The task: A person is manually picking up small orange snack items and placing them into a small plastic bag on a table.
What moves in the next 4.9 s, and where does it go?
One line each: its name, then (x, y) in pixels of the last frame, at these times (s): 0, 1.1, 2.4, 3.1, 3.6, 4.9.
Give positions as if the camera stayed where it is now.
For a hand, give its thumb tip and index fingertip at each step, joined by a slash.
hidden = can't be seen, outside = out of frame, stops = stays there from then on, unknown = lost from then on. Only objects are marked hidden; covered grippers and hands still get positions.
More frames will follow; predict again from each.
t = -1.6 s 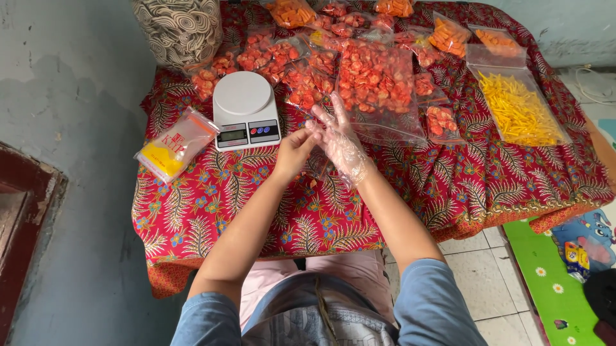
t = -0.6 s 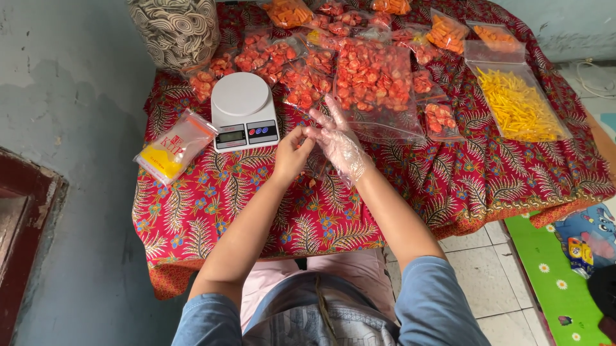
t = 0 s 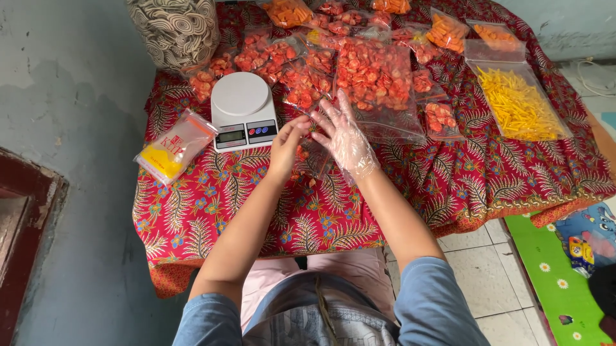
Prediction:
small clear zip bag: (314, 161) (314, 161) (317, 159) (317, 153) (317, 156) (315, 148)
left hand: (302, 123)/(307, 117) (322, 138)/(326, 133) (329, 180)/(321, 131) (328, 173)/(319, 131) (321, 177)/(317, 132) (327, 165)/(318, 127)
right hand: (343, 114)/(340, 92) (314, 131)/(364, 93) (358, 131)/(352, 121) (351, 115)/(374, 99) (352, 114)/(357, 109) (320, 149)/(320, 137)

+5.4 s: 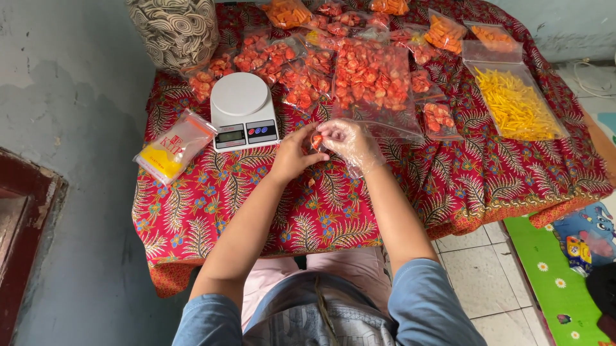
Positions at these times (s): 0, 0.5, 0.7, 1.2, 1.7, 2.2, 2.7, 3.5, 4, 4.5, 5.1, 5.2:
right hand: (323, 141)/(319, 130) (348, 134)/(342, 131) (357, 137)/(348, 132) (341, 117)/(344, 94) (344, 113)/(334, 98) (344, 116)/(344, 114) (364, 114)/(362, 108) (356, 110)/(359, 106) (362, 107)/(365, 102) (362, 127)/(363, 117) (365, 117)/(365, 113) (364, 119)/(364, 114)

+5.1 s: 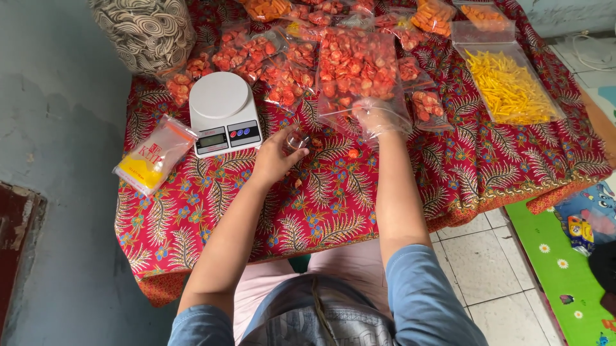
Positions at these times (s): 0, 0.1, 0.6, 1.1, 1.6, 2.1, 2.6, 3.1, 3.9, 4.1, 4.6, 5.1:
pinch of red-orange snack pieces: hidden hidden hidden hidden (356, 127) (312, 134) (302, 135) (301, 138) hidden hidden hidden hidden
right hand: (351, 112)/(352, 107) (351, 115)/(350, 108) (347, 121)/(350, 116) (344, 118)/(344, 115) (347, 118)/(351, 114) (308, 138)/(305, 135) (297, 142)/(294, 132) (299, 140)/(298, 127) (352, 127)/(352, 128) (351, 122)/(341, 101) (337, 113)/(326, 104) (333, 111)/(331, 106)

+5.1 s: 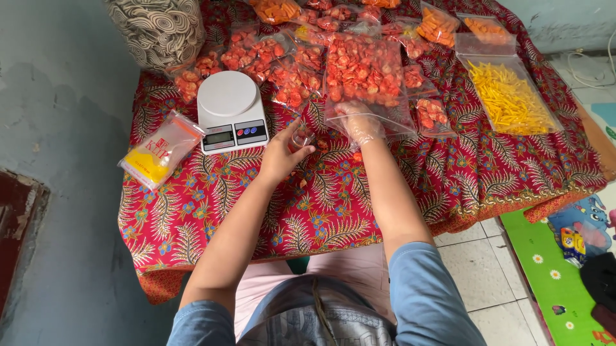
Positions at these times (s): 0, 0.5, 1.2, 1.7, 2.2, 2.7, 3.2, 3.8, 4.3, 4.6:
small clear zip bag: (301, 137) (300, 137) (304, 145) (304, 144) (305, 145) (304, 143) (304, 142) (301, 144) (298, 116) (291, 108)
left hand: (314, 149)/(299, 119) (315, 150)/(299, 119) (318, 158)/(305, 123) (319, 158)/(305, 126) (321, 159)/(306, 127) (319, 154)/(303, 122) (319, 155)/(304, 123) (300, 137)/(296, 112) (284, 124)/(281, 105) (295, 127)/(294, 118)
right hand: (338, 114)/(336, 109) (340, 114)/(341, 113) (315, 137)/(311, 133) (312, 137)/(306, 125) (305, 141)/(304, 133) (313, 132)/(306, 123) (305, 136)/(304, 127) (325, 113)/(319, 108) (301, 141)/(302, 131) (305, 132)/(307, 121)

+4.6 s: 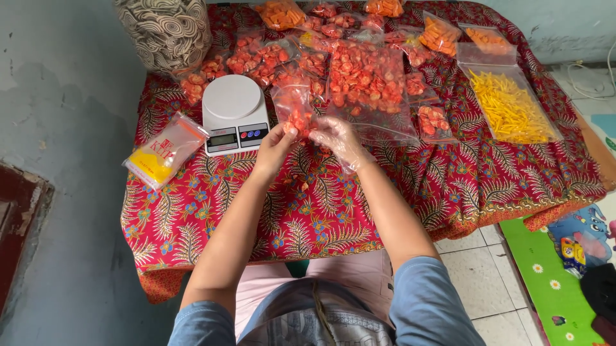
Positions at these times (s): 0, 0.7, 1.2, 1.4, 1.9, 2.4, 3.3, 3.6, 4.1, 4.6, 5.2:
small clear zip bag: (295, 111) (291, 108) (285, 108) (290, 117) (286, 117) (294, 118) (295, 120) (294, 122) (311, 134) (315, 138) (315, 141)
pinch of red-orange snack pieces: hidden hidden hidden hidden hidden hidden hidden (354, 127) (340, 128) (337, 115) (326, 125)
left hand: (298, 131)/(297, 122) (295, 128)/(287, 118) (291, 125)/(284, 117) (292, 126)/(287, 119) (298, 134)/(286, 117) (305, 138)/(295, 119) (305, 137)/(297, 122) (299, 133)/(294, 119) (311, 148)/(310, 127) (311, 154)/(312, 132) (314, 158)/(316, 138)
right hand: (308, 135)/(310, 125) (348, 143)/(348, 149) (355, 122)/(358, 106) (351, 121)/(359, 99) (344, 120)/(347, 112) (342, 122)/(343, 116) (346, 122)/(348, 121) (352, 124)/(351, 125) (336, 122)/(336, 121) (339, 113)/(337, 110) (325, 128)/(329, 120)

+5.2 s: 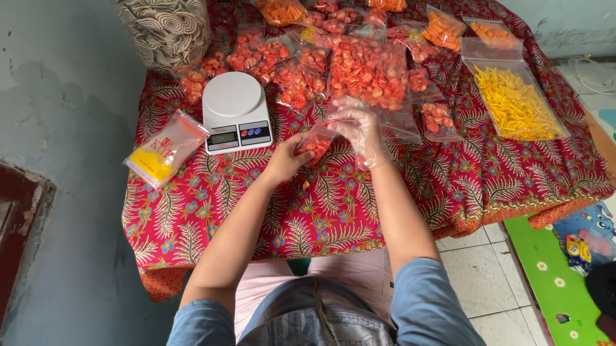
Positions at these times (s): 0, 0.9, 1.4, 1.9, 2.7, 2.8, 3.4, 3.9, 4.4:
small clear zip bag: (318, 140) (292, 113) (290, 114) (290, 114) (293, 116) (293, 116) (289, 117) (293, 123) (293, 123)
left hand: (317, 157)/(318, 137) (299, 136)/(292, 116) (297, 132)/(290, 116) (298, 133)/(291, 117) (301, 135)/(295, 119) (302, 134)/(296, 117) (297, 134)/(291, 118) (300, 137)/(297, 120) (302, 136)/(296, 118)
right hand: (327, 126)/(331, 119) (345, 143)/(348, 148) (368, 113)/(401, 98) (357, 119)/(355, 113) (352, 116)/(351, 105) (351, 115)/(351, 108) (363, 111)/(363, 102) (351, 122)/(350, 116) (352, 127)/(349, 123)

